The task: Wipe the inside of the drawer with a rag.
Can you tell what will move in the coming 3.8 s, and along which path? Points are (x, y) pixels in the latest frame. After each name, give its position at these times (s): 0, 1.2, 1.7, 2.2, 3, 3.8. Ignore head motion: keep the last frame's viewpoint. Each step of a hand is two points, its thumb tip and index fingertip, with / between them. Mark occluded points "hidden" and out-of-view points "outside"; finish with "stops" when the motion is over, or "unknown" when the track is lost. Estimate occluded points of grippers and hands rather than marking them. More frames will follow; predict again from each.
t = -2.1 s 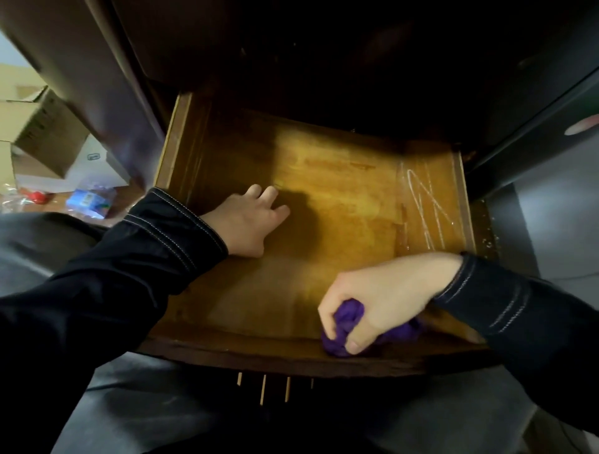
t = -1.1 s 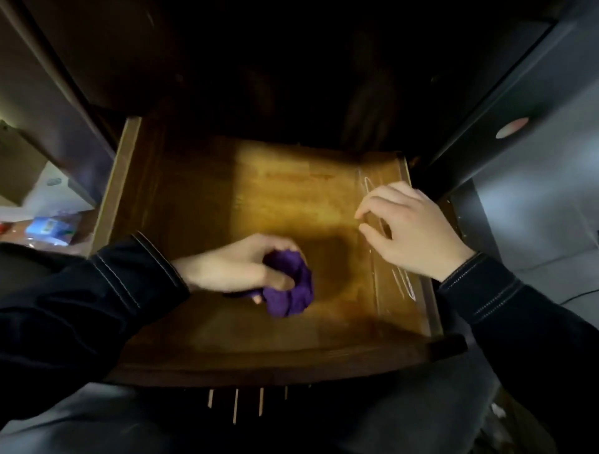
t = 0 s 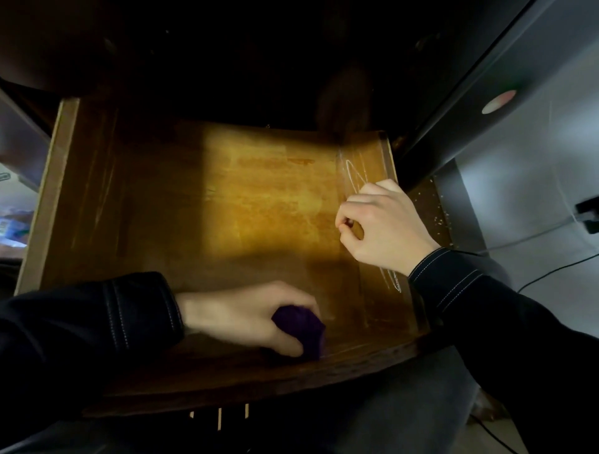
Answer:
purple rag: (300, 330) (311, 329) (310, 328) (318, 327) (308, 330) (329, 331)
left hand: (304, 345)/(315, 332) (319, 346)/(319, 333) (322, 342)/(320, 329) (325, 345)/(319, 335) (313, 345)/(308, 339) (333, 342)/(340, 335)

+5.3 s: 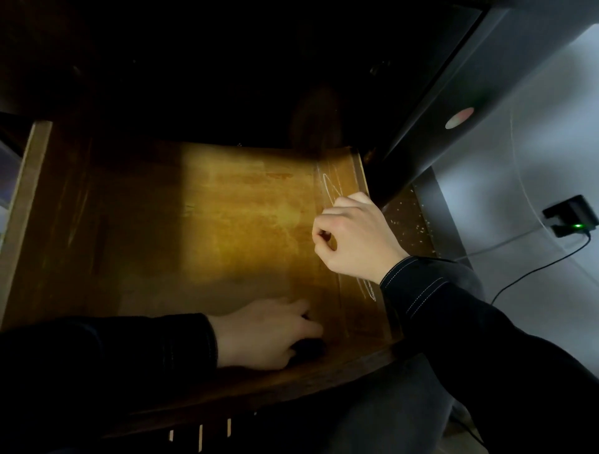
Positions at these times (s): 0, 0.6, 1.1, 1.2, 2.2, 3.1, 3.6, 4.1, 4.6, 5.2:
purple rag: (308, 348) (327, 341) (333, 336) (343, 331) (349, 317) (341, 308) (319, 240) (257, 216) (190, 226) (157, 211)
left hand: (299, 348)/(323, 341) (325, 344)/(346, 339) (326, 337)/(349, 332) (346, 337)/(365, 331) (360, 325)/(354, 320) (341, 315)/(335, 311) (329, 245)/(320, 242) (265, 195)/(280, 202) (3, 144)/(24, 143) (52, 166)/(29, 167)
right hand: (316, 234)/(321, 243) (316, 232)/(321, 241) (329, 221)/(331, 229) (329, 221)/(330, 228) (329, 221)/(330, 228) (330, 222)/(331, 228) (330, 220)/(332, 227) (294, 202)/(296, 177) (175, 234)/(191, 200) (147, 217)/(161, 198)

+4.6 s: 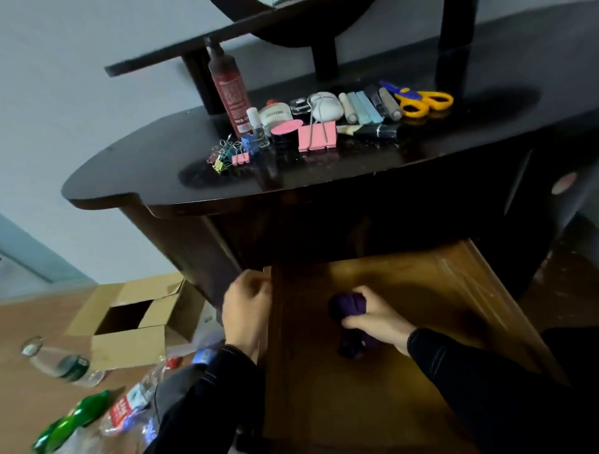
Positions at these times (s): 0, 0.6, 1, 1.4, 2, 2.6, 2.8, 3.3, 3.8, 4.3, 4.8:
purple rag: (348, 316) (323, 309) (326, 301) (287, 285) (290, 285) (299, 283) (285, 273) (289, 288) (293, 277) (281, 272) (288, 282)
left hand: (265, 282)/(272, 279) (273, 289)/(263, 292) (272, 290)/(261, 294) (267, 281)/(266, 290) (264, 283)/(262, 286) (264, 281)/(265, 286) (264, 281)/(265, 289) (265, 282)/(266, 293) (265, 282)/(267, 290) (263, 282)/(265, 292) (261, 283)/(264, 294)
right hand: (341, 323)/(345, 298) (318, 315)/(323, 300) (322, 307)/(329, 289) (295, 278)/(292, 272) (299, 283)/(290, 275) (302, 277)/(302, 279) (289, 277)/(287, 271) (297, 290)/(285, 277) (301, 282)/(291, 280) (289, 278)/(285, 276) (297, 289)/(283, 279)

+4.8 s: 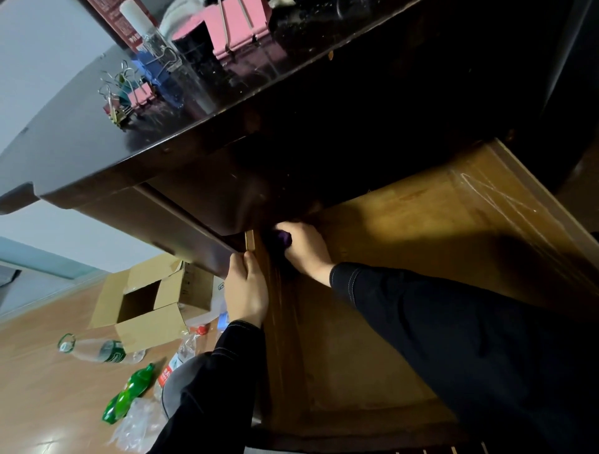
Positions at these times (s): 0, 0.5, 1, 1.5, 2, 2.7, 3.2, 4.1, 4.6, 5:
purple rag: (280, 242) (289, 257) (293, 263) (286, 251) (276, 240) (274, 242) (290, 266) (293, 268) (289, 267) (287, 264)
right hand: (291, 247)/(273, 239) (297, 262)/(283, 246) (294, 263)/(286, 250) (291, 254)/(284, 245) (277, 249)/(269, 233) (271, 253)/(264, 236) (295, 268)/(280, 257) (305, 280)/(292, 248) (284, 276)/(282, 261) (283, 274)/(277, 259)

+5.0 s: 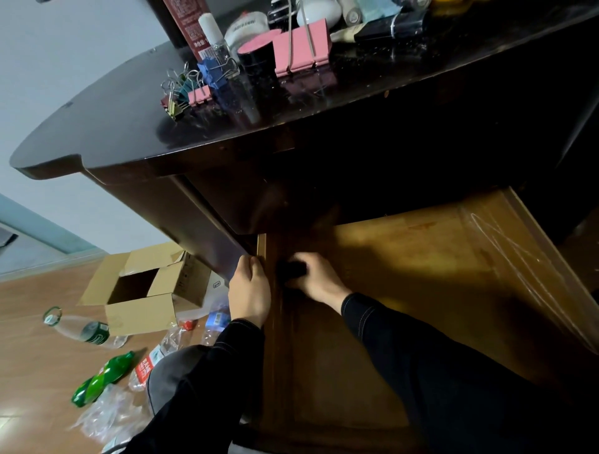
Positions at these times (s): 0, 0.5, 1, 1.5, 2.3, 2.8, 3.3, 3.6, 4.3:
purple rag: (292, 271) (281, 262) (289, 275) (290, 281) (293, 300) (293, 298) (288, 291) (296, 307) (291, 306)
left hand: (252, 258)/(261, 270) (253, 261)/(261, 268) (253, 262)/(262, 264) (254, 262)/(262, 264) (252, 262)/(262, 265) (252, 278)/(264, 283) stops
right hand: (287, 281)/(284, 265) (277, 275)/(269, 257) (290, 287)/(280, 267) (289, 289)/(283, 270) (300, 307)/(289, 294) (290, 304)/(287, 289) (283, 303)/(275, 287) (291, 320)/(286, 301) (288, 322)/(280, 301)

